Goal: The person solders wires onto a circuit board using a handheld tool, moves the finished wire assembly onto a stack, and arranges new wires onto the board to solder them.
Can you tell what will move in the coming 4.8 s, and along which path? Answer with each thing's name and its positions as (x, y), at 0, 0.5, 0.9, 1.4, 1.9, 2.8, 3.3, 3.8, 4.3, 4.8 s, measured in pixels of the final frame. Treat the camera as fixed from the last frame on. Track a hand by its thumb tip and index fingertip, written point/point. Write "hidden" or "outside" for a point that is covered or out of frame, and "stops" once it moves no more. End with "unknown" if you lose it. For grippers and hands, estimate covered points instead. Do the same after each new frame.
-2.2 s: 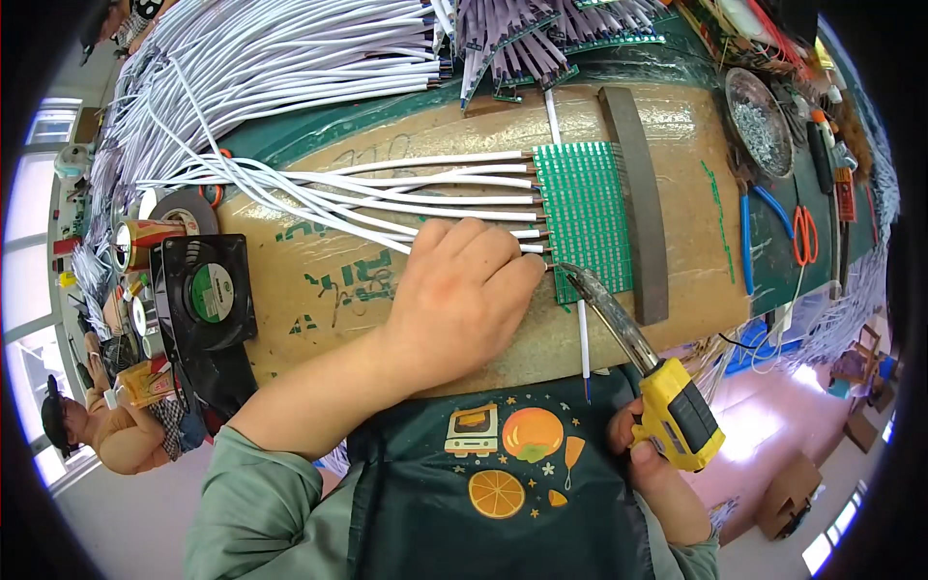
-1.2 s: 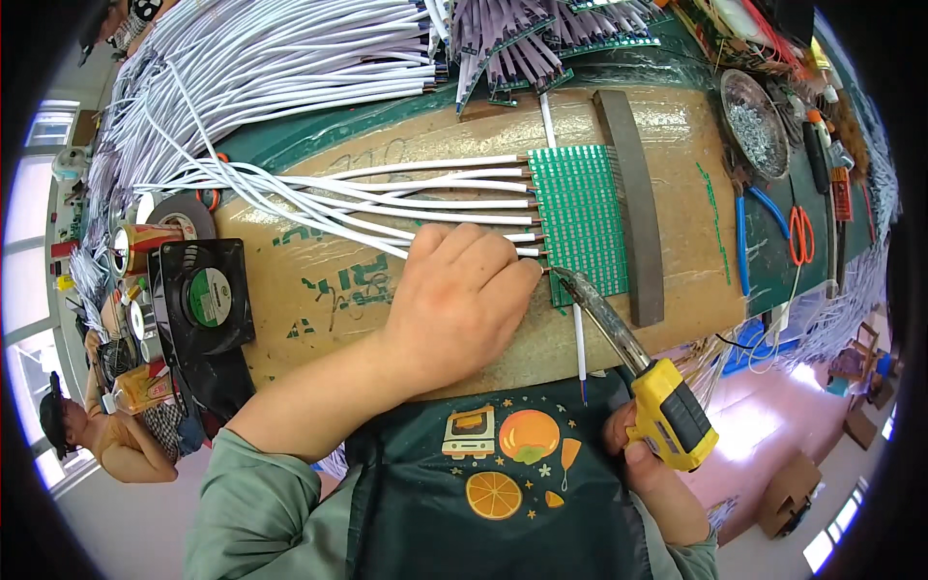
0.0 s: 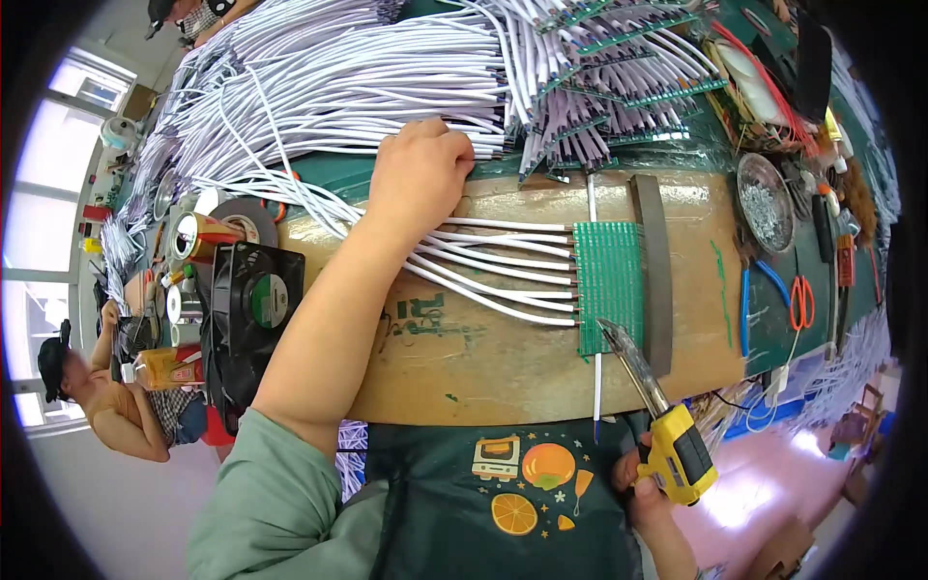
single white wire: (362, 151) (351, 159) (433, 291) stops
left hand: (466, 158)/(460, 153) (462, 164)/(458, 153) (555, 349)/(560, 338) stops
right hand: (639, 488)/(641, 430) (630, 491)/(636, 435) (625, 487)/(628, 460) (625, 490)/(624, 486) (621, 489)/(623, 480) (622, 496)/(626, 473) (625, 495)/(627, 460) (627, 496)/(616, 491) (621, 488)/(621, 482) (620, 488)/(619, 474)

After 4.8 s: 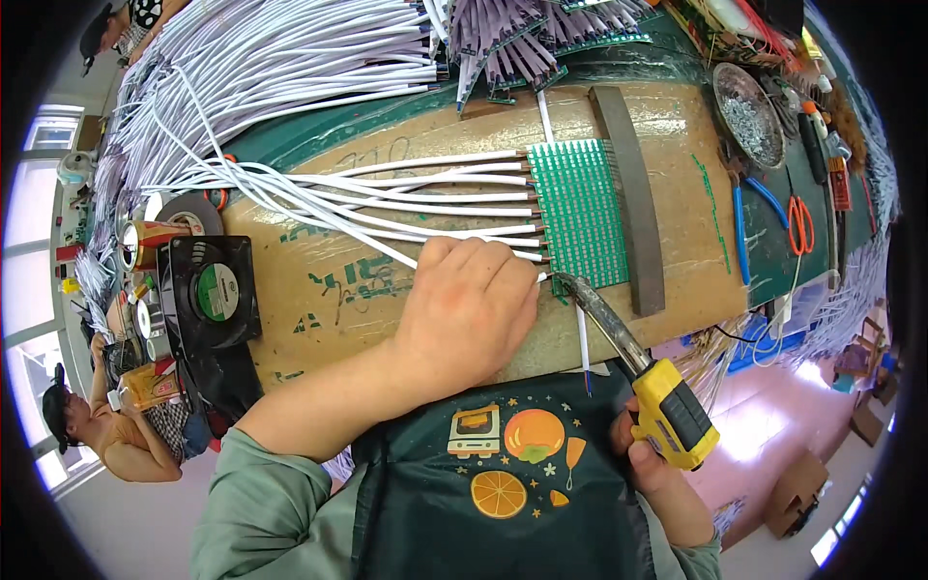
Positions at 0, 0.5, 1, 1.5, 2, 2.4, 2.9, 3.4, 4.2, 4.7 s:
single white wire: hidden hidden hidden (286, 111) (295, 148) (362, 264) (363, 262) (367, 261) (376, 264) (376, 264)
left hand: (524, 291)/(524, 286) (527, 291)/(524, 287) (527, 292)/(524, 286) (411, 105)/(405, 98) (436, 155)/(438, 140) (515, 322)/(521, 307) (514, 303)/(513, 296) (522, 305)/(519, 299) (527, 307)/(529, 299) (528, 308)/(530, 301)
right hand: (624, 443)/(622, 426) (621, 447)/(624, 438) (633, 450)/(633, 432) (645, 454)/(641, 383) (637, 454)/(637, 399) (632, 455)/(634, 435) (626, 452)/(628, 442) (625, 454)/(628, 448) (625, 455)/(628, 448) (625, 455)/(623, 429)

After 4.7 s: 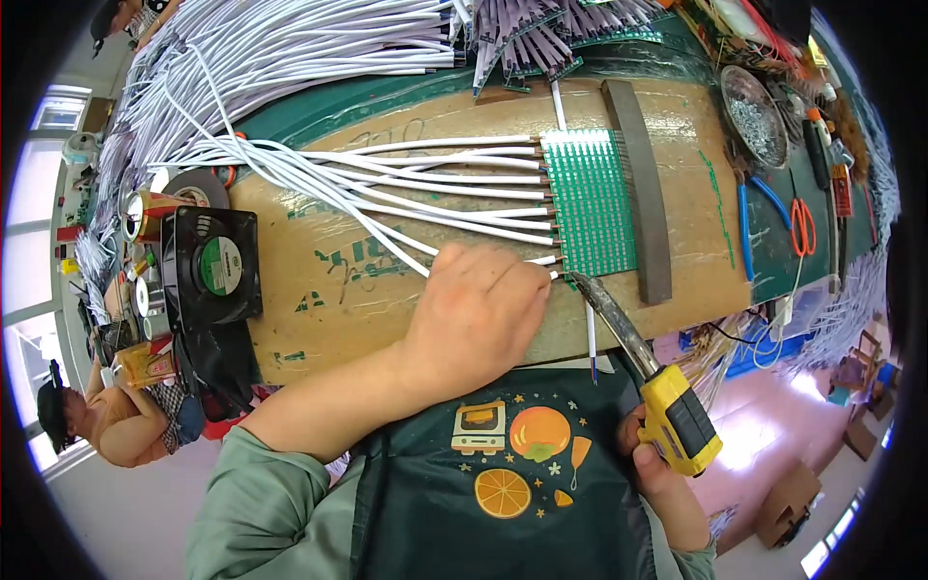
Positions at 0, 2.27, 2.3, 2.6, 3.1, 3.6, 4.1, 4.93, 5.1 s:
yellow soldering gun: (668, 399) (797, 188) stops
green circuit board: (590, 202) (590, 202) (590, 202) (590, 202) (590, 202) (617, 238) (644, 217) (585, 176) (585, 176)
dark gray bar: (645, 188) (645, 188) (645, 188) (645, 188) (644, 187) (684, 183) (681, 174) stops
bunch of white wires: (355, 183) (355, 183) (355, 183) (355, 183) (355, 183) (352, 188) (346, 173) (352, 228) (351, 230)
left hand: (535, 293)/(538, 285) (529, 300)/(533, 289) (529, 300)/(533, 288) (529, 302)/(537, 283) (526, 302)/(534, 283) (507, 305)/(521, 288) (415, 230)/(422, 146) (423, 202)/(392, 216) (427, 203)/(396, 222)
right hand: (626, 449)/(624, 423) (809, 206)/(786, 206) (810, 205)/(786, 204) (803, 219)/(792, 231) (635, 222)/(666, 175) (680, 242)/(689, 174) (686, 225)/(666, 196) (678, 183)/(697, 144) (678, 197)/(697, 153)

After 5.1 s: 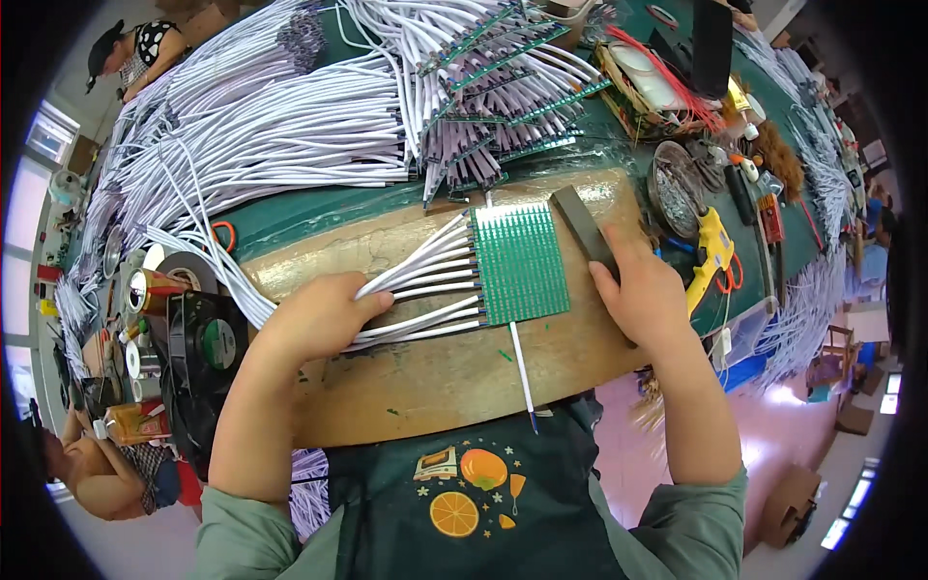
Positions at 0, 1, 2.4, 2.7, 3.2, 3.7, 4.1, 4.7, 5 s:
yellow soldering gun: (715, 238) (715, 238) (722, 266) (611, 282) (576, 280) (577, 279) (580, 275) (592, 286) (595, 289)
dark gray bar: (599, 251) (544, 244) stops
bunch of white wires: (328, 318) (347, 335) (381, 331) stops
left hand: (390, 297)/(365, 311) (418, 245)/(407, 244) (459, 227)/(448, 225) stops
right hand: (599, 270)/(615, 228) (592, 274)/(613, 243) (718, 326)/(693, 283) (596, 357)/(594, 294) (561, 346)/(565, 314) (565, 347)/(564, 320) (570, 339)/(566, 316) (579, 353)/(571, 310) (580, 356)/(574, 311)

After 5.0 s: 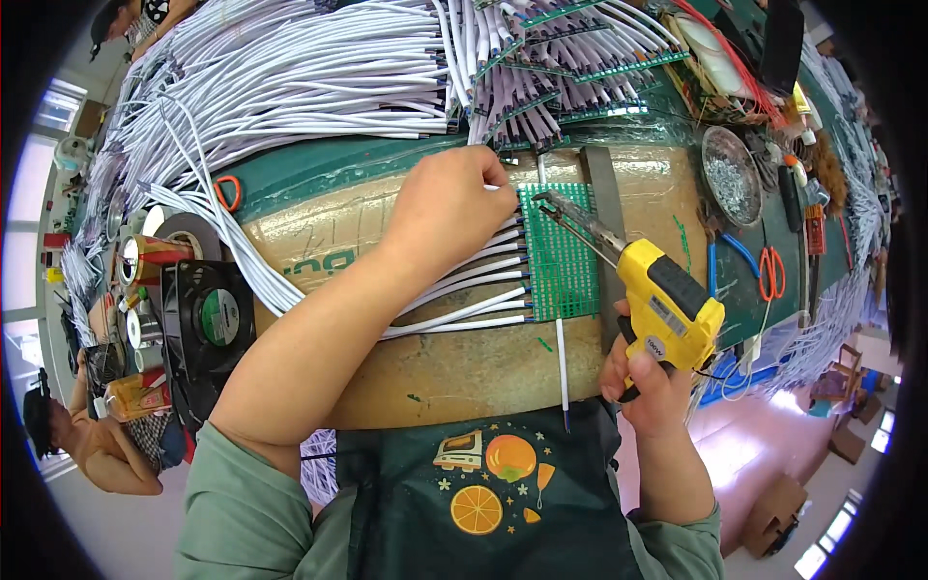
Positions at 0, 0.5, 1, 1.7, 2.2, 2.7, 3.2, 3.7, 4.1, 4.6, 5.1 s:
yellow soldering gun: (654, 286) (656, 288) (653, 288) (645, 284) (641, 286) (640, 288) (646, 322) (640, 318) stops
left hand: (504, 191)/(490, 187) (506, 210)/(487, 191) (491, 206)/(476, 202) (501, 207)/(490, 197) (502, 206)/(490, 198) (502, 205)/(492, 196) (502, 207)/(490, 199) (486, 233)/(471, 231) (485, 224)/(469, 227) (501, 218)/(491, 211) (500, 215)/(490, 209)
right hand: (628, 359)/(621, 301) (630, 361)/(621, 304) (625, 358)/(617, 303) (621, 353)/(614, 317) (620, 354)/(615, 320) (618, 359)/(615, 313) (603, 404)/(610, 327) (600, 390)/(613, 344) (603, 390)/(617, 323) (601, 385)/(613, 334) (600, 380)/(610, 343)

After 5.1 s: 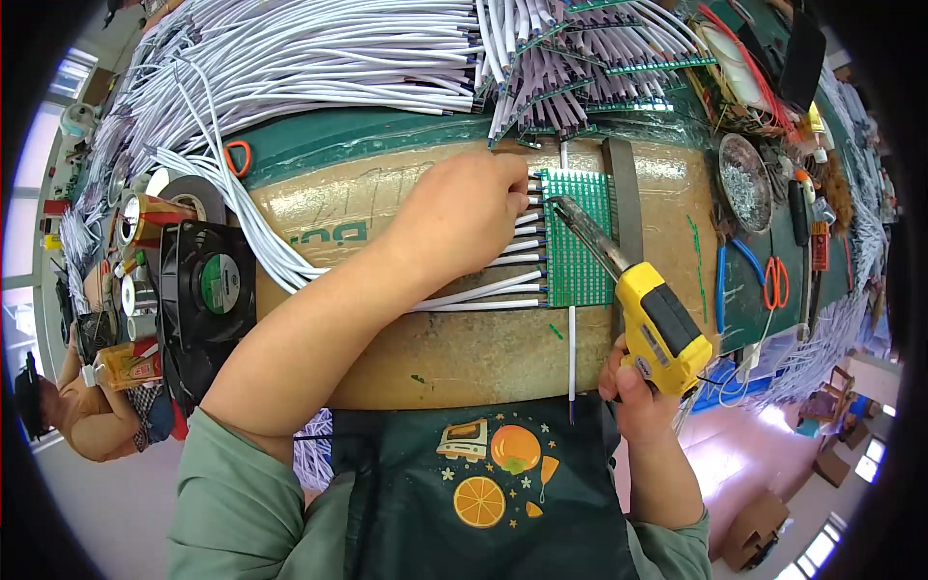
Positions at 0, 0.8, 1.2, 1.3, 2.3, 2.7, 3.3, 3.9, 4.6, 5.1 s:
yellow soldering gun: (650, 307) (654, 326) (655, 328) (655, 326) (651, 324) (656, 328) (656, 342) stops
left hand: (520, 197)/(510, 191) (522, 197)/(511, 191) (523, 208)/(513, 201) (516, 217)/(506, 214) (508, 207)/(493, 209) unknown
right hand: (609, 373)/(618, 337) (608, 394)/(624, 330) (610, 393)/(621, 338) (611, 392)/(622, 337) (605, 389)/(617, 354) (611, 393)/(622, 334) (610, 408)/(621, 344) (611, 409)/(623, 345) (609, 407)/(618, 359) (609, 406)/(616, 367)

